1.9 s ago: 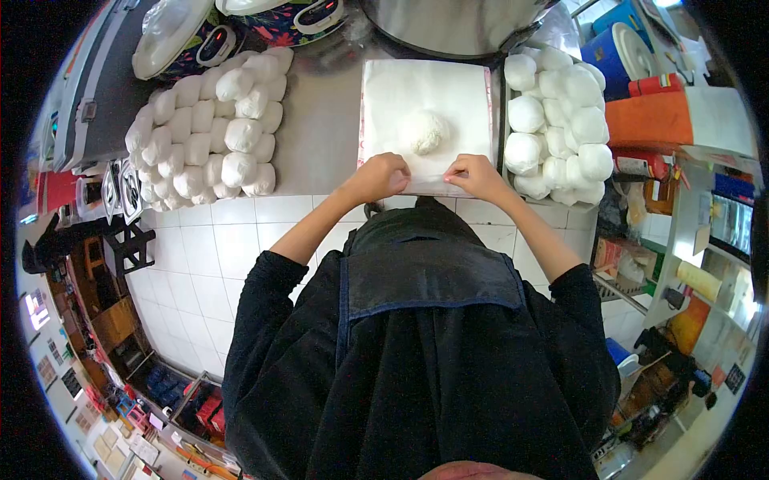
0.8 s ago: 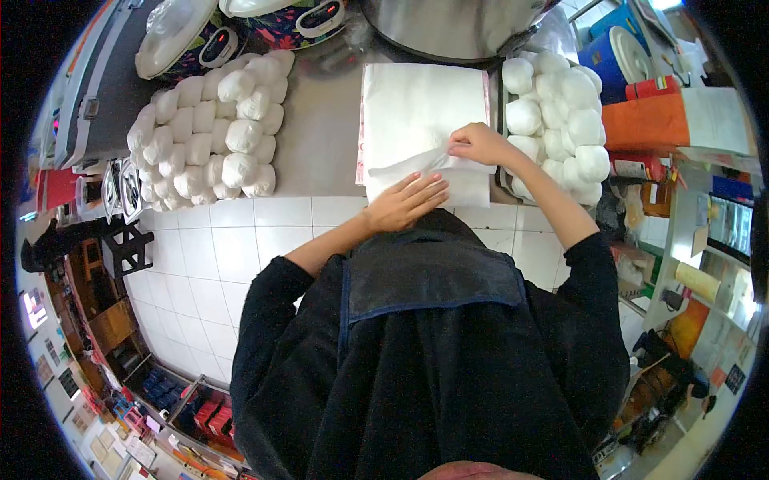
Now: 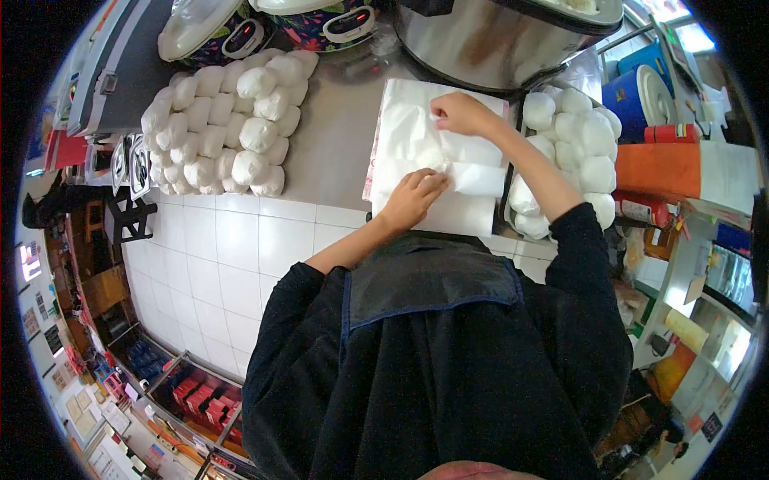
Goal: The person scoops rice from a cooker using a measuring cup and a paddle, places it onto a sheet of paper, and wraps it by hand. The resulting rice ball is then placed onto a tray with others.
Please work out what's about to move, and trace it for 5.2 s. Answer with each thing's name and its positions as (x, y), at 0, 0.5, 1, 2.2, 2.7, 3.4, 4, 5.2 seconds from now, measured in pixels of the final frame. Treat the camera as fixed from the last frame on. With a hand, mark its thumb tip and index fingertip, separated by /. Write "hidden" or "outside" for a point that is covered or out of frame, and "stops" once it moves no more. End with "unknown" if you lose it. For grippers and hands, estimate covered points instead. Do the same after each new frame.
white paper sheet wrapping a rice ball: (435, 151) (438, 170) (439, 169) (433, 178) (437, 171) (303, 122) (227, 90) hidden
left hand: (428, 198)/(448, 180) (418, 194)/(432, 174) (408, 168)/(402, 147) (419, 160)/(412, 158) (431, 167)/(423, 165) (289, 125)/(268, 115) (253, 121)/(217, 108) outside
right hand: (440, 125)/(436, 114) (462, 192)/(453, 177) (471, 159)/(469, 148) (447, 173)/(455, 168) (445, 166)/(445, 157) (332, 87)/(331, 85) (248, 89)/(249, 62) outside

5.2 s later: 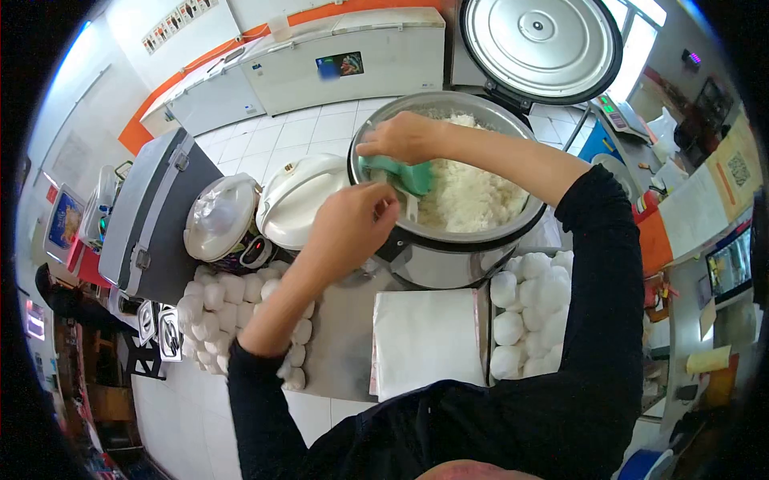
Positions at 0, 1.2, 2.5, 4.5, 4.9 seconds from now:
teal measuring cup with handle: (411, 175) (473, 180) (469, 147) (480, 120) (419, 167)
white rice paddle: (402, 198) (258, 212) (457, 170) hidden hidden
molded mound of rice: hidden hidden (444, 118) (428, 359) (428, 359)
left hand: (394, 205)/(387, 199) (243, 266)/(262, 252) (442, 180)/(448, 201) (420, 169)/(415, 177) (425, 405)/(426, 399)
right hand: (386, 149)/(372, 147) (503, 169)/(497, 157) (483, 166)/(485, 173) (494, 153)/(494, 116) (447, 405)/(442, 394)

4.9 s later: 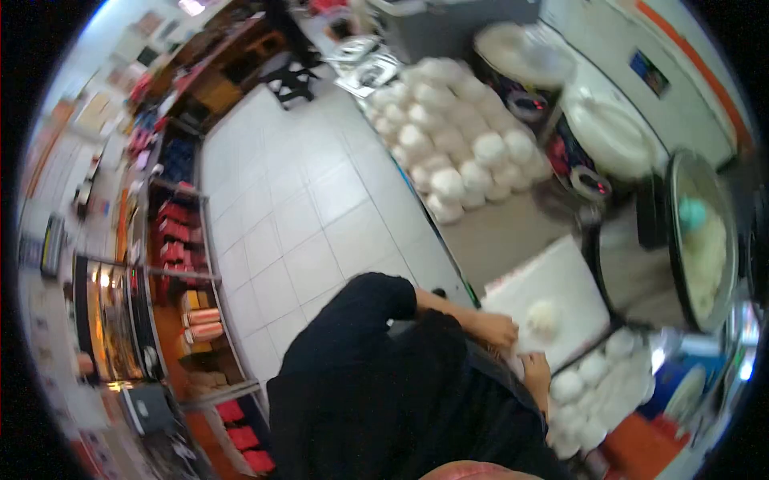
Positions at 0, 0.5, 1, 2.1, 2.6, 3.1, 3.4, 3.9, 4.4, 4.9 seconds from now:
white paper sheet wrapping a rice ball: (547, 310) (547, 310) (544, 313) (549, 309) (539, 318) (544, 294) (542, 303) (540, 306) (551, 305) (552, 286)
left hand: (499, 343)/(505, 341) (497, 324)/(497, 320) (495, 308)/(505, 312) (542, 325)/(558, 327) (523, 314)/(543, 317) (542, 294)/(555, 293) (539, 303)/(553, 304) (527, 316)/(538, 314) (556, 318)/(551, 311) (553, 303)/(558, 291)
right hand: (516, 363)/(527, 352) (515, 347)/(517, 347) (517, 358)/(522, 352) (576, 303)/(585, 303) (540, 348)/(549, 337) (556, 337)/(561, 338) (546, 340)/(551, 336) (537, 339)/(549, 335) (550, 325)/(552, 330) (560, 312)/(560, 312)

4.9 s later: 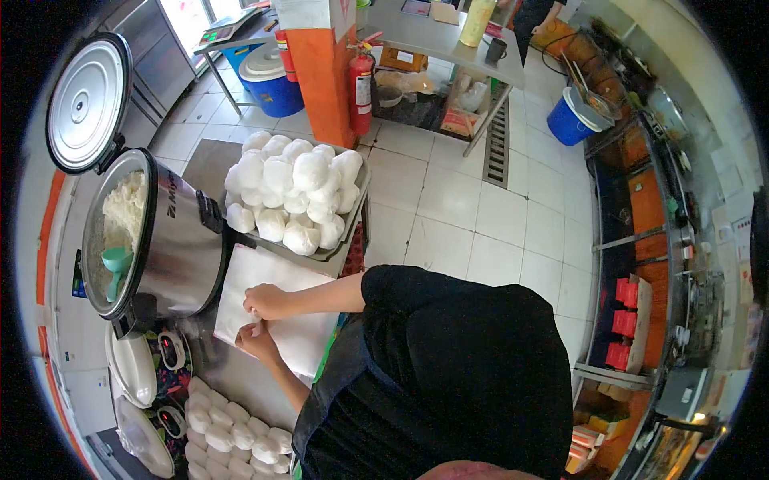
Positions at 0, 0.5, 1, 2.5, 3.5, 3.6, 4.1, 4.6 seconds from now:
white paper sheet wrapping a rice ball: (256, 320) (259, 291) (259, 459) (206, 437) stops
teal measuring cup with handle: (115, 260) (115, 260) (115, 260) (96, 222) (135, 249) (139, 246) (141, 239) (102, 206)
white rice paddle: hidden hidden hidden (106, 272) (62, 316) (67, 353) (91, 388) (83, 268)
molded mound of rice: hidden hidden hidden hidden hidden hidden (134, 249) (88, 220)
left hand: (260, 318)/(251, 322) (250, 337)/(233, 329) (248, 464)/(240, 474) (101, 279)/(100, 284) (70, 341)/(79, 343) (79, 379)/(92, 373) (107, 410)/(111, 399) (87, 296)/(102, 297)
right hand: (257, 312)/(258, 311) (254, 304)/(253, 295) (236, 453)/(238, 446) (90, 222)/(89, 216) (122, 228)/(116, 232) (124, 226)/(122, 225) (122, 219)/(124, 211) (102, 213)/(112, 214)

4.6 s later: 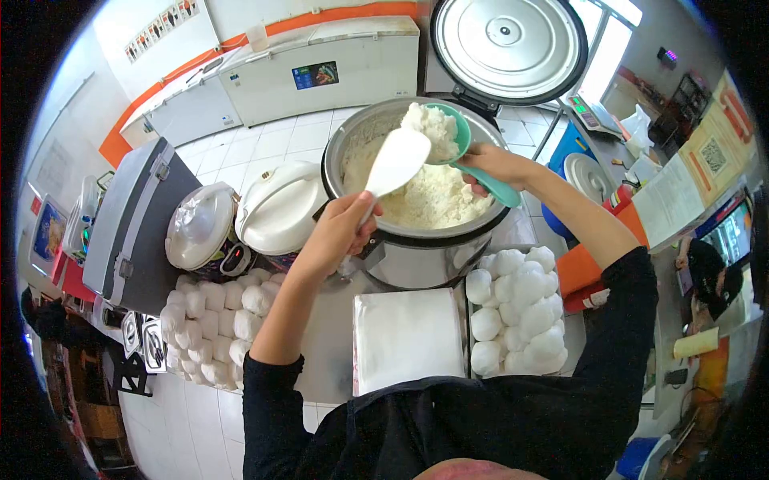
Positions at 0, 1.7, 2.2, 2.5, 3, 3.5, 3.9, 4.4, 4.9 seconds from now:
molded mound of rice: (433, 130) hidden hidden (407, 356) (407, 356) (407, 356) (407, 356) hidden hidden

